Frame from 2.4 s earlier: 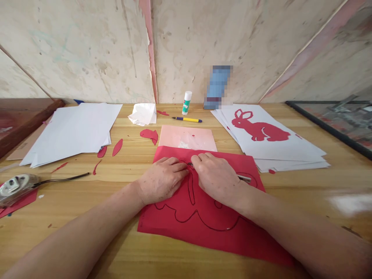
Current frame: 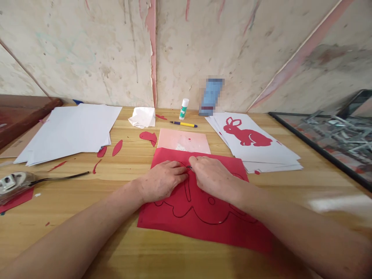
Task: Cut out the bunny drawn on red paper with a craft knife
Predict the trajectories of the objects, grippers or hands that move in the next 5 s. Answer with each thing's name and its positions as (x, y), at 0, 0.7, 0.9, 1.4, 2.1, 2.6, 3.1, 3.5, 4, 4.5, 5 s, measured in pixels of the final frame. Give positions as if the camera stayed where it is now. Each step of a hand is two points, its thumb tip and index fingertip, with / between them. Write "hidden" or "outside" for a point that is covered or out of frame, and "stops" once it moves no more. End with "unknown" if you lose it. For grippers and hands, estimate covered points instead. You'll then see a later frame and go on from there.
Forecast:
metal craft knife: (210, 178) (210, 180) (210, 181) (209, 182) (209, 184) (210, 186) (213, 189) (215, 191) (216, 192) (217, 189) (214, 165)
right hand: (201, 171)/(194, 170) (195, 169)/(195, 169) (194, 168)/(195, 169) (193, 169)/(195, 171) (193, 169)/(194, 171) (193, 170)/(192, 170) (195, 172)/(194, 173) (196, 173)/(194, 174) (197, 174)/(195, 175) (197, 173)/(197, 176) (198, 162)/(199, 166)

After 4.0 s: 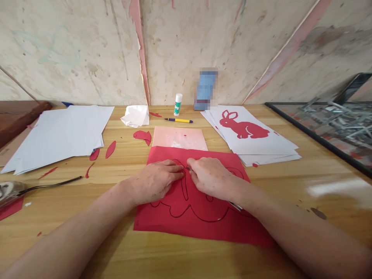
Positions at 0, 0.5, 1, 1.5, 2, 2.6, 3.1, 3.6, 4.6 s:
metal craft knife: (213, 188) (214, 186) (210, 161) (208, 156) (208, 155) (205, 153) stops
left hand: (173, 179)/(185, 179) (175, 179)/(186, 178) (180, 185)/(187, 179) stops
right hand: (194, 172)/(192, 173) (193, 170)/(194, 173) (194, 159)/(195, 163) (195, 161)/(194, 167) (201, 161)/(195, 166) (193, 161)/(191, 166) (197, 159)/(190, 165) (198, 160)/(193, 164) (200, 160)/(195, 165)

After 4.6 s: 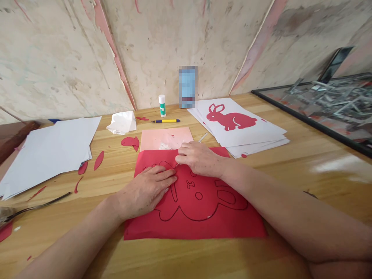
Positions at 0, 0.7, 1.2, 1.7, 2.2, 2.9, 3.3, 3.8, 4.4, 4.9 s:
right hand: (188, 159)/(183, 165) (185, 159)/(180, 165) (184, 157)/(180, 163) (186, 156)/(181, 162) (187, 156)/(183, 161) (182, 152)/(182, 155) (181, 157)/(181, 161) stops

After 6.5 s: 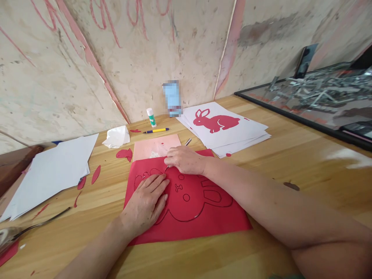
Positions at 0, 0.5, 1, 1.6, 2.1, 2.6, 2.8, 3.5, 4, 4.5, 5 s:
red paper with bunny outline: (177, 192) (177, 192) (177, 192) (177, 192) (177, 192) (177, 192) (177, 192) (177, 191) (176, 192) (175, 191) (171, 182)
metal craft knife: (178, 155) (178, 153) (181, 152) (183, 151) (186, 151) (187, 151) (188, 151) (191, 152) (192, 150) (189, 147) (188, 143)
left hand: (164, 195)/(172, 181) (164, 195)/(172, 182) (164, 195)/(171, 181) (164, 195)/(171, 181) (165, 196)/(171, 181) (165, 195)/(170, 181) (165, 195)/(171, 181) (165, 196)/(170, 182) (164, 196)/(170, 181) (136, 171)/(132, 159) (137, 170)/(125, 157)
right hand: (170, 163)/(172, 168) (174, 160)/(171, 166) (175, 160)/(171, 164) (176, 160)/(172, 163) (176, 160)/(175, 163) (176, 160)/(175, 162) (177, 160)/(175, 162) (179, 160)/(178, 161) (180, 156)/(181, 157) (181, 160)/(179, 151) (183, 150)/(180, 150)

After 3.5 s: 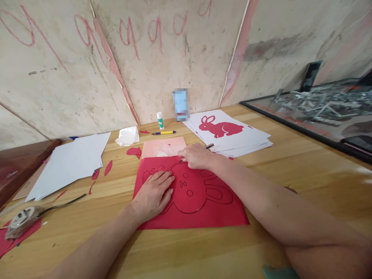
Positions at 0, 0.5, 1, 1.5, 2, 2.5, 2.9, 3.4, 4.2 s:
red paper with bunny outline: (182, 187) (181, 187) (179, 187) (176, 179) (172, 174) (170, 174) (167, 181) (167, 182) (168, 184)
metal craft knife: (196, 153) (198, 151) (195, 149) (194, 145) (196, 144) (197, 141) (191, 147) (191, 146) (171, 148)
left hand: (171, 190)/(176, 178) (170, 190)/(176, 178) (145, 166)/(142, 155) (147, 166)/(136, 153) (142, 164)/(136, 157) (139, 163)/(131, 154) (170, 189)/(168, 170) (172, 190)/(168, 171) (174, 192)/(172, 173)
right hand: (185, 160)/(184, 161) (186, 156)/(187, 158) (186, 160)/(185, 152) (189, 151)/(186, 151) (187, 151)/(186, 145) (189, 146)/(187, 143) (184, 151)/(181, 150) (184, 150)/(180, 148) (164, 158)/(165, 153)

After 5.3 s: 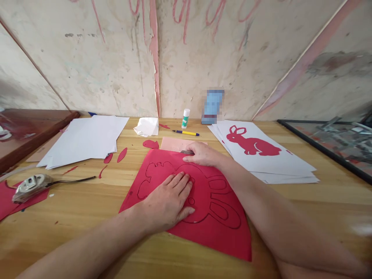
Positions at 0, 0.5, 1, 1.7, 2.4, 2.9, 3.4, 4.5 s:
metal craft knife: (192, 153) (191, 156) (192, 155) (192, 152) (197, 161) (196, 161) (196, 160) (199, 159)

